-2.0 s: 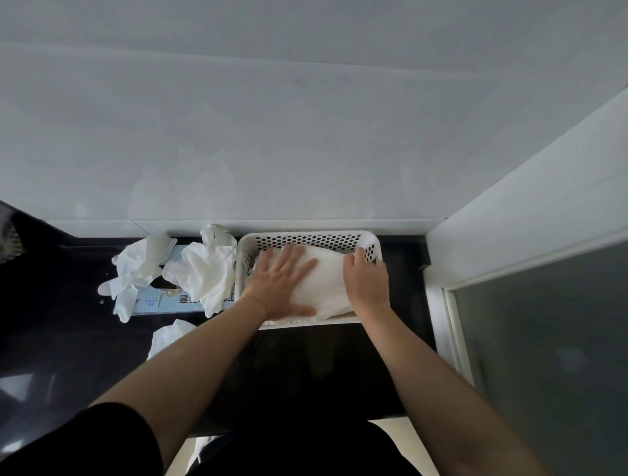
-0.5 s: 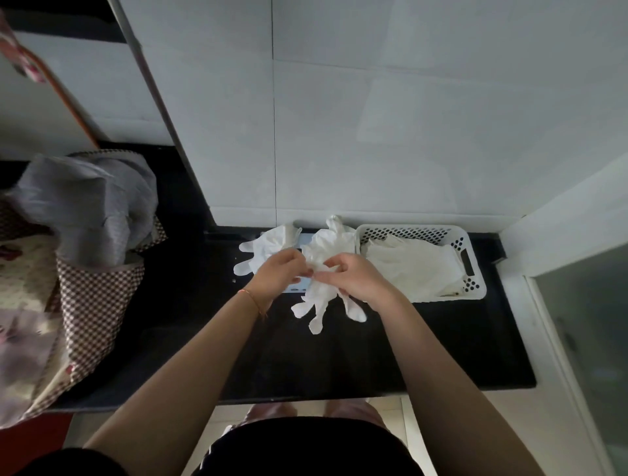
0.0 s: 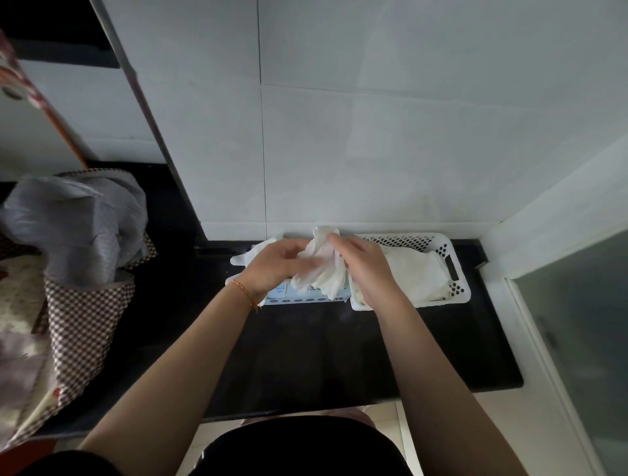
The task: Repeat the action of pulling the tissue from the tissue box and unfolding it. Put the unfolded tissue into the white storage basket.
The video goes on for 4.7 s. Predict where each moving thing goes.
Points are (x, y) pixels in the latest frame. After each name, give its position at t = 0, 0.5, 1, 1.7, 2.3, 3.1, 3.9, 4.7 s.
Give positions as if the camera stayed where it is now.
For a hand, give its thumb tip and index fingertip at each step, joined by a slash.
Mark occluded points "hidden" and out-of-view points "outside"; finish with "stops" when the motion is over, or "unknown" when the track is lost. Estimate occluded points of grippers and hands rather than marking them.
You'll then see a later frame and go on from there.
white disposable glove: (320, 265) (314, 269) (346, 260) (401, 265) (447, 264) (430, 269) (414, 270) (414, 270)
white disposable glove: (326, 258) (326, 258) (326, 258) (326, 258) (326, 258) (326, 258) (327, 257) (320, 203)
left hand: (322, 259)/(322, 256) (331, 240)/(320, 250) (334, 264)/(320, 267) (366, 243)/(363, 249) (424, 273)/(417, 253) (406, 302)/(395, 257) (320, 272)/(304, 269) (287, 188)/(287, 203)
right hand: (330, 238)/(331, 256) (317, 256)/(320, 216) (349, 231)/(355, 240) (427, 238)/(427, 248) (439, 252)/(439, 254) (429, 271)/(427, 269) (339, 267)/(341, 265) (342, 186)/(342, 206)

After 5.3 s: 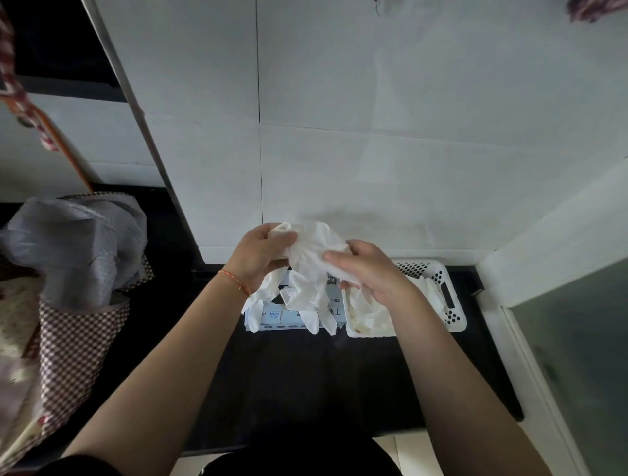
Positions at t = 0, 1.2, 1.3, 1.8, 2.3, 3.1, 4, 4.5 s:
white disposable glove: (314, 250) (375, 276) (389, 272) (406, 273) (425, 288) (429, 294) (377, 315) (377, 315)
white disposable glove: (310, 299) (310, 299) (310, 299) (310, 299) (310, 299) (310, 299) (308, 288) (319, 273)
left hand: (295, 236)/(294, 235) (372, 271)/(357, 262) (382, 274)/(379, 263) (375, 270)/(366, 276) (392, 277)/(383, 265) (395, 330)/(393, 282) (298, 290)/(292, 294) (318, 252)/(307, 263)
right hand: (323, 248)/(332, 260) (391, 250)/(389, 255) (399, 252)/(394, 255) (416, 265)/(404, 264) (435, 283)/(434, 281) (429, 299)/(424, 288) (321, 290)/(321, 293) (342, 250)/(340, 256)

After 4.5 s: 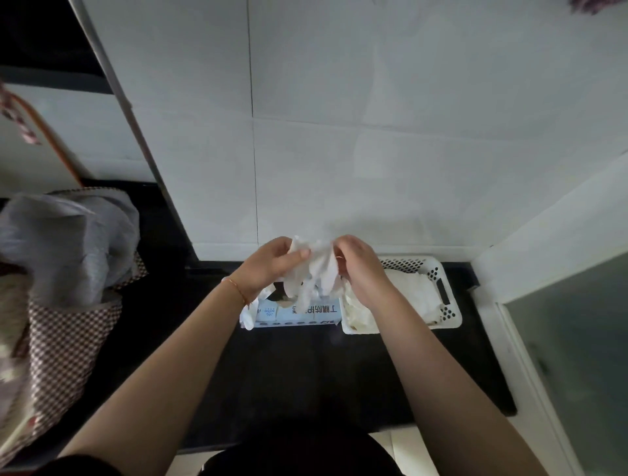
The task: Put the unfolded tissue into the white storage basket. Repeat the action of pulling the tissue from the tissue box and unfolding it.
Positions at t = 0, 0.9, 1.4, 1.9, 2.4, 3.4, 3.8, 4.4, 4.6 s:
white disposable glove: (314, 270) (320, 285) (300, 275) (299, 266) (312, 287) (389, 290) (424, 288) (416, 293) (423, 291)
left hand: (313, 249)/(302, 260) (326, 256)/(326, 254) (312, 226)/(300, 248) (296, 214)/(292, 239) (331, 251)/(310, 269) (366, 274)/(361, 277) (401, 290)/(402, 276) (396, 324)/(388, 279) (406, 304)/(392, 275)
right hand: (337, 247)/(335, 254) (324, 243)/(331, 250) (334, 255)/(332, 244) (344, 235)/(349, 237) (329, 245)/(334, 247) (418, 276)/(418, 277) (434, 279)/(430, 272) (430, 305)/(424, 293) (424, 283)/(420, 280)

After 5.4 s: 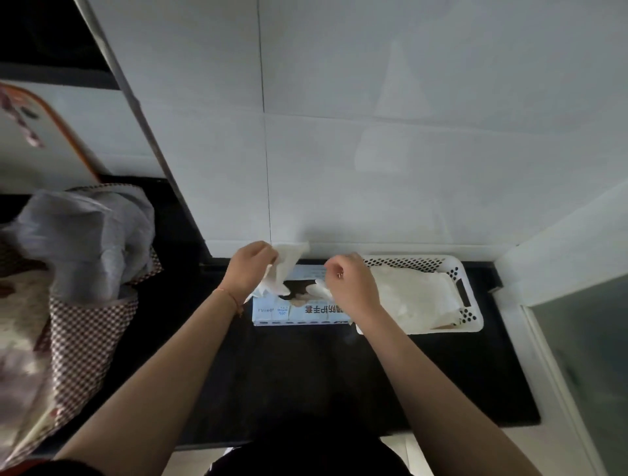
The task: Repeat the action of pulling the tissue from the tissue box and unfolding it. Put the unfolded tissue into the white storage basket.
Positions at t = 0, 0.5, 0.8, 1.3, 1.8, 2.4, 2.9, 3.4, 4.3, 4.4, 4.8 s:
white disposable glove: (278, 267) (317, 289) (314, 274) (378, 269) (415, 281) (423, 298) (423, 296) (401, 297) stops
white disposable glove: (317, 291) (317, 291) (317, 291) (317, 291) (317, 291) (317, 291) (317, 291) (319, 289) (292, 283) (304, 281) (338, 273)
left hand: (274, 254)/(273, 266) (318, 264)/(305, 267) (309, 264)/(312, 269) (344, 267)/(344, 279) (382, 256)/(381, 256) (416, 318)/(401, 277) (410, 316)/(406, 272) (309, 321)/(297, 264) (295, 323)/(280, 265) (293, 324)/(278, 271) (295, 304)/(275, 269)
right hand: (332, 268)/(326, 268) (313, 260)/(315, 256) (351, 252)/(344, 247) (401, 236)/(418, 253) (448, 255)/(447, 264) (453, 301)/(447, 280) (447, 287)/(443, 280) (326, 284)/(329, 281) (302, 259)/(301, 264) (323, 244)/(325, 248) (354, 218)/(349, 222)

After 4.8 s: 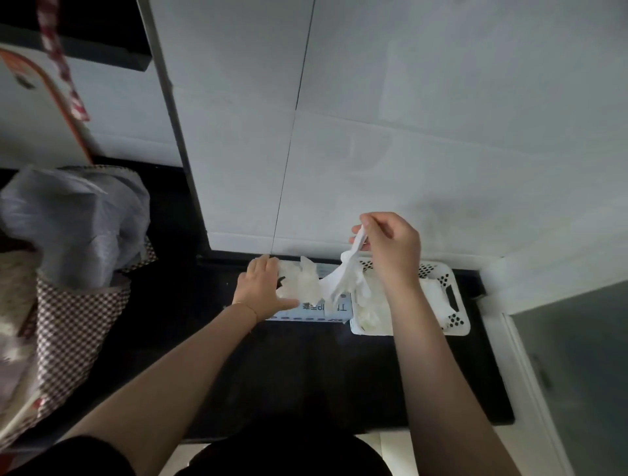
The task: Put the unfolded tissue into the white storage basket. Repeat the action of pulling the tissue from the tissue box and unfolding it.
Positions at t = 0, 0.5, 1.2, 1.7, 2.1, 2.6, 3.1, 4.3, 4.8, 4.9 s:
white disposable glove: (345, 273) (344, 256) (337, 293) (368, 300) (423, 289) (421, 295) (429, 299) (416, 302) stops
white disposable glove: (299, 281) (299, 281) (299, 281) (299, 281) (299, 281) (299, 281) (299, 281) (309, 284) stops
left hand: (296, 301)/(277, 266) (324, 255)/(324, 268) (336, 236)/(342, 253) (388, 271)/(384, 244) (407, 298)/(401, 299) (391, 265)/(388, 266) (415, 326)/(407, 283) (304, 270)/(296, 280) (301, 278)/(296, 282) (303, 266)/(297, 273)
right hand: (367, 220)/(361, 223) (394, 209)/(387, 210) (337, 247)/(346, 245) (372, 263)/(376, 275) (446, 252)/(438, 253) (455, 271)/(449, 276) (440, 290)/(440, 279) (342, 283)/(339, 282) (335, 286)/(331, 289) (339, 287)/(335, 288)

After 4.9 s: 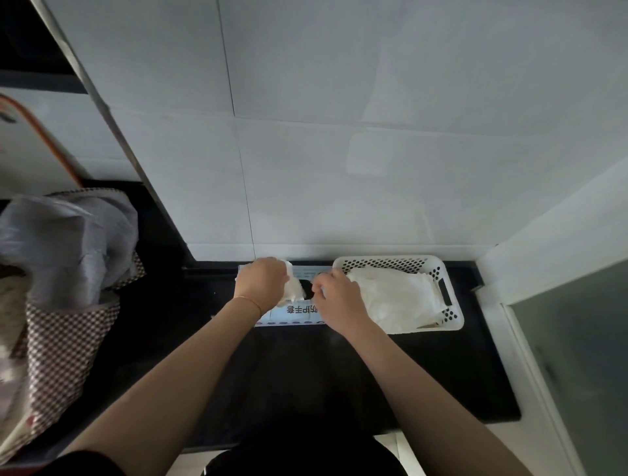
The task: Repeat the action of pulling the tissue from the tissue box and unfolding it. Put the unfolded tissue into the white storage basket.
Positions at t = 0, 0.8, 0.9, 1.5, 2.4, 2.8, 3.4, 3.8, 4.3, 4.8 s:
white disposable glove: (291, 285) (297, 277) (298, 265) (300, 260) (353, 273) (388, 275) (407, 297) (402, 299) (400, 297) (395, 297)
left hand: (281, 270)/(277, 278) (304, 278)/(292, 251) (299, 275)/(288, 251) (299, 224)/(292, 234) (346, 262)/(332, 270) (357, 261)/(351, 272) (401, 293)/(397, 270) (396, 321)/(382, 276) (393, 305)/(380, 269) (288, 290)/(277, 287)
right hand: (319, 289)/(315, 290) (312, 262)/(310, 261) (317, 252)/(312, 249) (324, 233)/(326, 231) (361, 231)/(366, 240) (426, 229)/(429, 252) (430, 274)/(430, 275) (437, 305)/(433, 282) (426, 288)/(427, 281) (316, 286)/(316, 287)

